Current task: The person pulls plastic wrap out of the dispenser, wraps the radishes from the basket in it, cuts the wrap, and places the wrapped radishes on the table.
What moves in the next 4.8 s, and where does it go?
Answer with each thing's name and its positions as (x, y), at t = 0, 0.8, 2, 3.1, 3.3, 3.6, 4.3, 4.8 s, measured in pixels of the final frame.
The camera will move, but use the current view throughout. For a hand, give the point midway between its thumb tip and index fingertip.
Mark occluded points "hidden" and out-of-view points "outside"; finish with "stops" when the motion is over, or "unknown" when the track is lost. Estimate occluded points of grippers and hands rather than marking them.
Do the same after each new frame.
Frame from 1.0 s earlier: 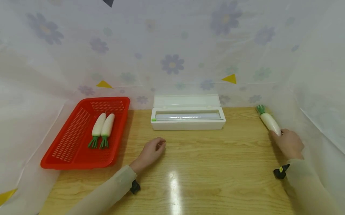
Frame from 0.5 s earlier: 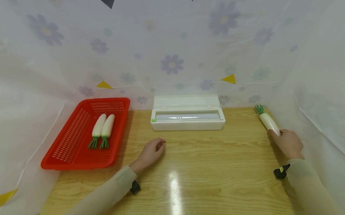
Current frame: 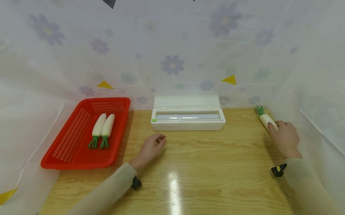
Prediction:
clear plastic wrap sheet: hidden hidden (188, 119) (188, 118) (187, 117) (188, 118) (187, 115) (187, 112)
left hand: (168, 138) (163, 118) (160, 118) (162, 116) (162, 116) (162, 117) (160, 112) (159, 106)
right hand: (274, 124) (224, 117) (219, 119) (218, 117) (217, 115) (217, 117) (217, 112) (220, 105)

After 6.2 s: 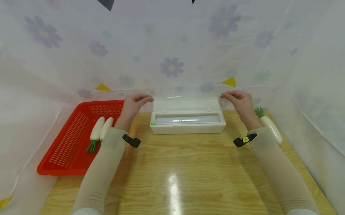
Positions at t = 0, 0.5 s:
right hand: (224, 94) (226, 88)

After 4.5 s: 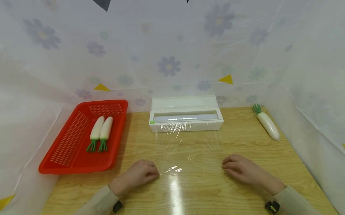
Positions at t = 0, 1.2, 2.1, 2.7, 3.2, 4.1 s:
left hand: (160, 177) (162, 172) (160, 161) (125, 114) (111, 117) (114, 130)
right hand: (226, 170) (223, 163) stops

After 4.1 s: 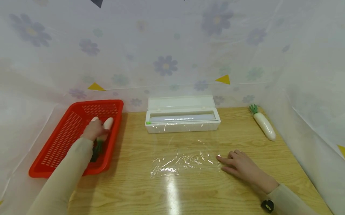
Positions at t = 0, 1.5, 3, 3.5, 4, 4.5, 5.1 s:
white radish with green top: (105, 130) (107, 115) (182, 151) (188, 150) stops
left hand: (109, 131) (110, 114) (182, 152) (189, 151) stops

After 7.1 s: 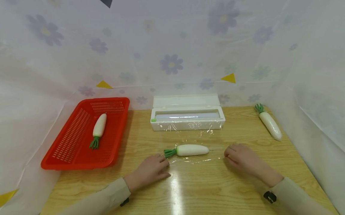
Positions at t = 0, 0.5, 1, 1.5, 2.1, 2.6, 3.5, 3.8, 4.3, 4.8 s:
white radish with green top: (189, 150) (189, 150) (189, 150) (189, 150) (188, 150) (190, 148) (190, 143) (189, 142) (189, 139) (188, 137)
clear plastic wrap sheet: (191, 144) (191, 141) (191, 140) (190, 141) (190, 140) (190, 139) (190, 135) (189, 135) stops
left hand: (170, 171) (168, 158) (167, 150) (167, 149) (184, 155) (185, 149) (186, 142) (185, 142) (185, 140) (184, 136)
right hand: (226, 157) (228, 152) (225, 147) (224, 143) (205, 154) (202, 151) (200, 142) (200, 141) (201, 140) (200, 138)

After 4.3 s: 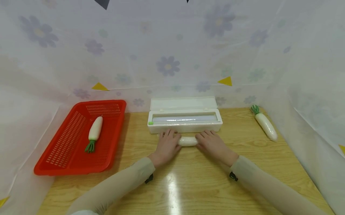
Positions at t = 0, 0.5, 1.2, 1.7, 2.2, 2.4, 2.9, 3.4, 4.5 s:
left hand: (183, 141) (182, 138) (182, 137) (182, 137) (182, 136) (182, 137) (180, 136) (157, 120) (155, 122)
right hand: (198, 142) (197, 139) (197, 136) (197, 136) (198, 136) (198, 135) (197, 136) (186, 128) (153, 124)

